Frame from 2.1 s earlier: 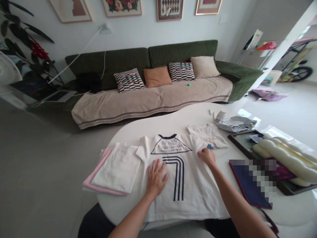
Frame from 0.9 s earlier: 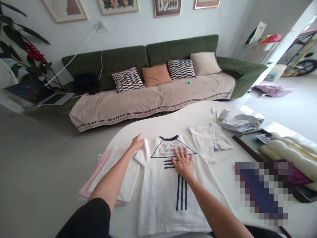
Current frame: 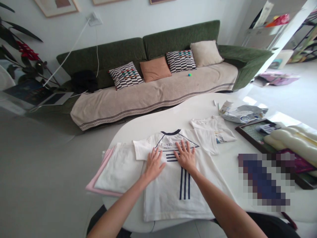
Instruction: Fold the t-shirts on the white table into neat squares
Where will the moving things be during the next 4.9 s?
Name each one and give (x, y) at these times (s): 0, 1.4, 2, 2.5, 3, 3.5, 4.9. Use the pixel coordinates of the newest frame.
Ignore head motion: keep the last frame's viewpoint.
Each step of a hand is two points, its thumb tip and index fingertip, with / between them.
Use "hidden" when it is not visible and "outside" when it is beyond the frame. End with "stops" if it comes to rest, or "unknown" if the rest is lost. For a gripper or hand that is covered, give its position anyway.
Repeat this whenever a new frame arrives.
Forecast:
white jersey with navy trim and number 7: (176, 172) (183, 179) (181, 179) (179, 179) (192, 180) (193, 179) (189, 178)
left hand: (163, 161)/(161, 150) (141, 165)/(141, 159) (142, 149)/(140, 148) (131, 151)/(131, 150) (165, 135)/(164, 136) (168, 142)/(167, 138) (182, 177)/(178, 161)

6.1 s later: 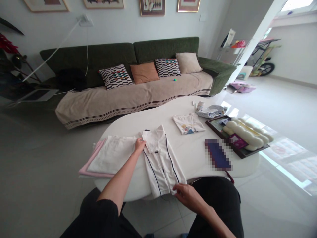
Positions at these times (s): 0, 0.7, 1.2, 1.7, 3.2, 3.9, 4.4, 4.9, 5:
white jersey with navy trim and number 7: (162, 161) (161, 165) (161, 192) (157, 159) (156, 154) (157, 156) (159, 177) (159, 187) (156, 190)
left hand: (146, 142)/(144, 138) (155, 189)/(154, 190) (147, 231)/(150, 224) (147, 149)/(146, 150) (157, 154)/(156, 145) (155, 166)/(154, 156) (153, 186)/(152, 174) (152, 174)/(153, 170) (153, 173)/(155, 167)
right hand: (179, 194)/(174, 192) (184, 182)/(186, 179) (192, 233)/(184, 220) (166, 144)/(166, 145) (157, 152)/(158, 143) (159, 167)/(159, 156) (166, 190)/(163, 175) (146, 186)/(152, 168) (148, 186)/(153, 165)

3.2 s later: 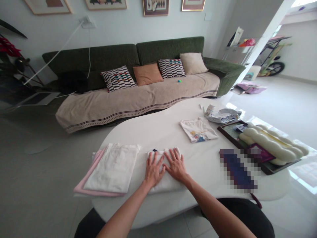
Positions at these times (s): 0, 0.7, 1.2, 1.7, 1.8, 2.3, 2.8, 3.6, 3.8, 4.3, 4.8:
white jersey with navy trim and number 7: (165, 171) (166, 170) (170, 196) (172, 208) (169, 213) (184, 183) (184, 180) (189, 189) (194, 192) (209, 124) (200, 127)
left hand: (165, 168)/(163, 156) (162, 183)/(161, 170) (162, 212)/(160, 194) (162, 197)/(161, 190) (163, 200)/(165, 189) (153, 176)/(155, 173) (168, 161)/(166, 160) (175, 192)/(172, 188) (179, 192)/(179, 181) (198, 128)/(192, 119) (197, 136)/(188, 129)
right hand: (165, 165)/(165, 153) (168, 185)/(167, 170) (178, 217)/(173, 196) (154, 214)/(161, 188) (157, 219)/(162, 186) (200, 177)/(198, 171) (199, 162)/(200, 162) (204, 197)/(204, 195) (213, 195)/(208, 186) (222, 127)/(219, 120) (216, 131)/(214, 125)

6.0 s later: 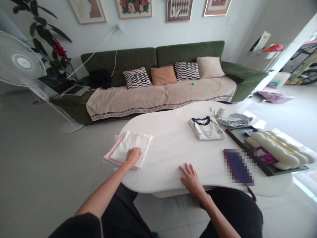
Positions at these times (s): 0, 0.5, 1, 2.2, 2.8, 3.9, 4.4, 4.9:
white t-shirt with pink print: (132, 147) (132, 147) (133, 148) (142, 164) (126, 172) (141, 114) (155, 106) (169, 97)
left hand: (140, 152)/(141, 152) (146, 137)/(147, 138) (141, 149)/(144, 148) (137, 147)/(142, 143) (87, 197)/(91, 188) (68, 98)/(71, 94) unknown
right hand: (184, 178)/(180, 167) (183, 179)/(180, 167) (184, 179)/(180, 167) (158, 207)/(154, 194) (160, 196)/(162, 185) (203, 80)/(202, 79) unknown

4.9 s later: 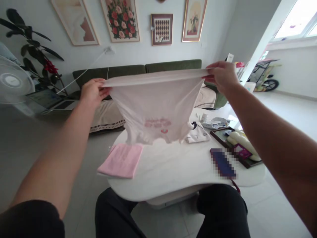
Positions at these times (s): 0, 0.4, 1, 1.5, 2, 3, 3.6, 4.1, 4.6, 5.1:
white t-shirt with pink print: (156, 107) (159, 127) (160, 153) (163, 160) (165, 159) (166, 163) (167, 162) (167, 166) (166, 161) (164, 160)
left hand: (105, 85)/(104, 83) (120, 147)/(120, 145) (137, 177)/(133, 180) (135, 192)/(133, 187) (158, 159)/(158, 153) unknown
right hand: (220, 57)/(211, 61) (199, 139)/(200, 137) (197, 170)/(199, 173) (203, 183)/(203, 179) (195, 167)/(196, 170) (181, 128)/(181, 128) (176, 129)/(176, 131) (175, 130)/(174, 132) (168, 132)/(168, 130) (159, 143)/(160, 137)

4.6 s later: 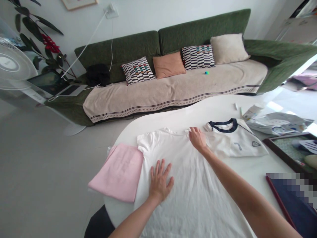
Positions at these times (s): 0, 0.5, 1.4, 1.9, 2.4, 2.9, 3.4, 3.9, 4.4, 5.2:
white t-shirt with pink print: (184, 183) (182, 183) (180, 187) (179, 182) (182, 183) (195, 190) (196, 190) (196, 191) (195, 190) (190, 191)
left hand: (173, 179)/(172, 165) (173, 179)/(171, 165) (154, 182)/(155, 172) (139, 140)/(138, 138) unknown
right hand: (190, 134)/(189, 130) (174, 151)/(177, 142) (202, 218)/(202, 201) (130, 233)/(132, 230) (148, 231)/(143, 213) (181, 233)/(184, 236) (183, 230)/(185, 223) outside/(208, 230) (238, 175)/(236, 177) (200, 153)/(197, 148)

